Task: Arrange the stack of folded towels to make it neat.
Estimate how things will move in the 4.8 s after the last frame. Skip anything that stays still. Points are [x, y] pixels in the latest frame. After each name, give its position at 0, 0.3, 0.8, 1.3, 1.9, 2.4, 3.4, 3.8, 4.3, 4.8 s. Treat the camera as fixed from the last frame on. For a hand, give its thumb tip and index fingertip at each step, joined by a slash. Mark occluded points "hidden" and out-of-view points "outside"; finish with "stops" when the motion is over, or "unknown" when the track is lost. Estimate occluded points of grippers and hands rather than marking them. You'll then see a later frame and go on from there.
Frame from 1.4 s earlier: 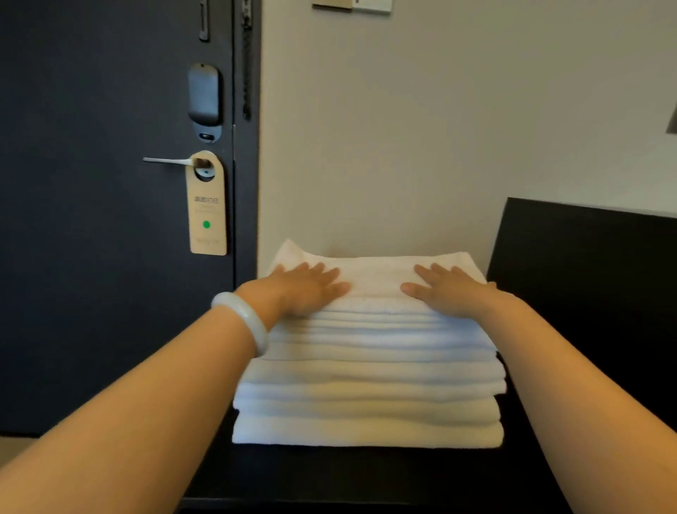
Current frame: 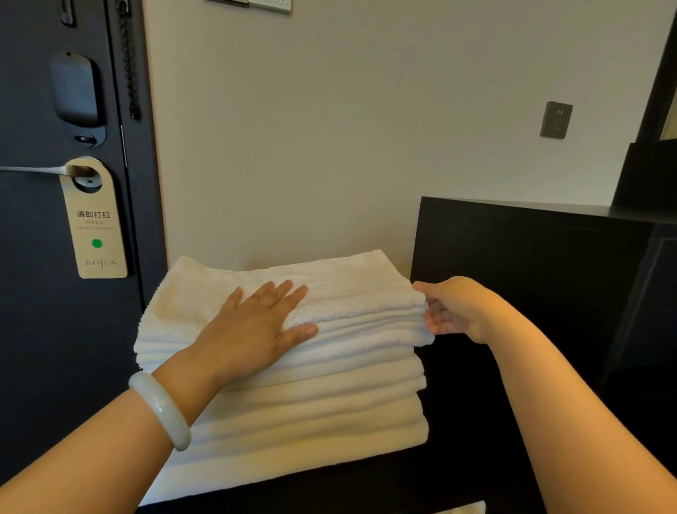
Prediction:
stack of folded white towels: [291, 355] [290, 355] [292, 352] [288, 355] [290, 353] [293, 352] [307, 351] stops
left hand: [312, 328]/[308, 282] [310, 320]/[309, 281] [312, 314]/[302, 277] [316, 325]/[303, 282] [274, 376]/[283, 283] [219, 380]/[231, 289] [169, 371]/[150, 357] [138, 376]/[140, 376] [156, 373]/[153, 380] [144, 386]/[153, 389]
right hand: [409, 288]/[416, 310] [426, 285]/[420, 300] [386, 267]/[395, 256] [392, 285]/[397, 307] [396, 296]/[402, 308] [297, 358]/[290, 296] [223, 366]/[231, 312] [216, 366]/[221, 322] [215, 359]/[213, 309] [189, 390]/[212, 313]

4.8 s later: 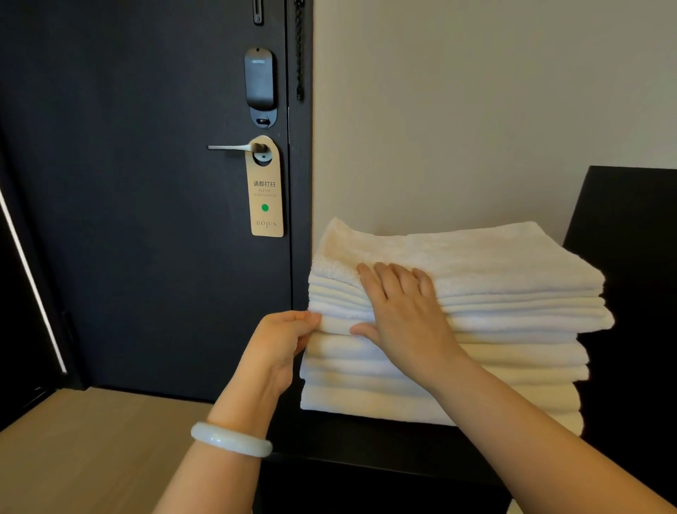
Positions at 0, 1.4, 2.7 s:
stack of folded white towels: [450, 318] [443, 317] [437, 292]
left hand: [318, 319]/[325, 322] [422, 343]/[400, 266] [403, 267]/[376, 241]
right hand: [350, 329]/[369, 268] [454, 356]/[476, 277] [477, 263]/[485, 244]

